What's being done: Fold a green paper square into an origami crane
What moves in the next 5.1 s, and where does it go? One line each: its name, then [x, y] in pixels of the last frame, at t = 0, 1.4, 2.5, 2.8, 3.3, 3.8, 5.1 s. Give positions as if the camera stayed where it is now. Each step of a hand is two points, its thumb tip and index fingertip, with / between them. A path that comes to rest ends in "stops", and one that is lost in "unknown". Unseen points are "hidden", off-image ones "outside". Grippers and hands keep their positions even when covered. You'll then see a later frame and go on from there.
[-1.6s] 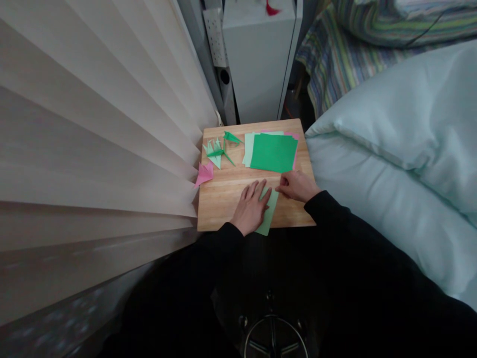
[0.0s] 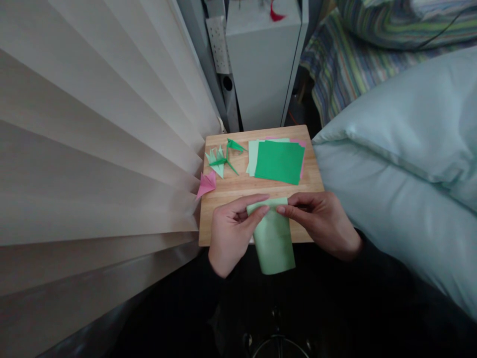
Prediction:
light green origami paper sheet: [272, 236] [272, 239] [269, 217] [266, 212] [263, 205] stops
left hand: [271, 207]/[270, 198] [271, 208]/[270, 200] [262, 223]/[267, 207] [260, 217]/[264, 202] [268, 220]/[270, 197] [272, 221]/[270, 197] [262, 214]/[259, 188]
right hand: [270, 207]/[289, 221] [271, 207]/[290, 225] [269, 196]/[275, 207] [282, 193]/[286, 198] [274, 201]/[282, 203] [275, 214]/[282, 214] [277, 210]/[284, 207]

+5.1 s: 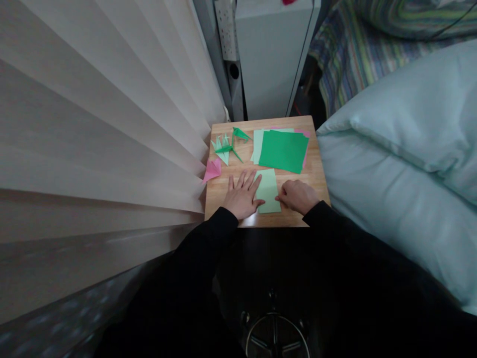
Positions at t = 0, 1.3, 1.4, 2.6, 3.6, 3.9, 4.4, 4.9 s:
left hand: [263, 200]/[261, 176] [260, 198]/[262, 177] [259, 196]/[262, 176] [256, 186]/[254, 172] [281, 212]/[268, 188] [256, 195]/[262, 190] [258, 178]/[253, 174] [266, 182]/[262, 183]
right hand: [278, 197]/[285, 196] [259, 205]/[262, 203] [259, 205]/[261, 203] [257, 204]/[262, 201] [282, 178]/[283, 178] [286, 179]/[281, 174] [277, 184]/[280, 189] [269, 187]/[275, 193]

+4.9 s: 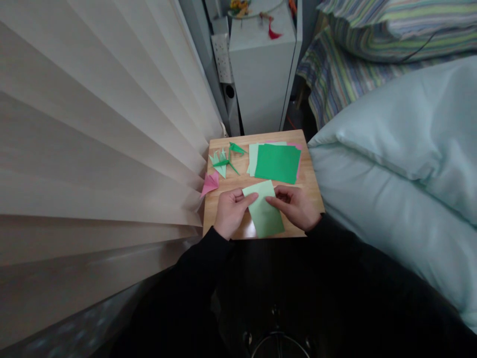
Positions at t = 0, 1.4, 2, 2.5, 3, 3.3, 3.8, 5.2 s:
light green origami paper sheet: [264, 209] [262, 216] [272, 204] [277, 206] [263, 195] [264, 203] [262, 184] [266, 214]
left hand: [262, 194]/[259, 195] [267, 200]/[262, 213] [263, 198]/[261, 202] [262, 197]/[257, 179] [274, 203]/[278, 195] [256, 192]/[277, 200] [258, 186]/[263, 189] [257, 218]/[263, 201]
right hand: [265, 199]/[271, 204] [268, 196]/[277, 200] [279, 184]/[288, 192] [282, 181]/[289, 190] [275, 180]/[279, 176] [269, 189]/[268, 191] [272, 185]/[278, 191] [272, 217]/[278, 221]

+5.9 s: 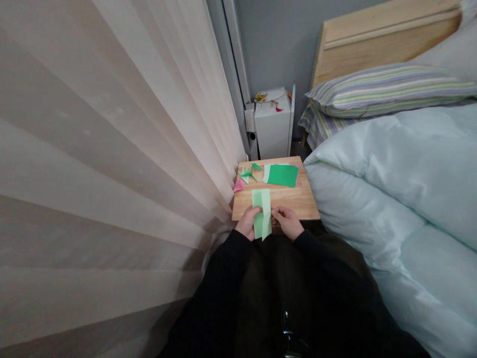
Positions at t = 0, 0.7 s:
light green origami paper sheet: [262, 214] [269, 199]
left hand: [267, 209]/[271, 204] [268, 199]/[265, 194]
right hand: [268, 209]/[273, 216] [274, 195]/[275, 193]

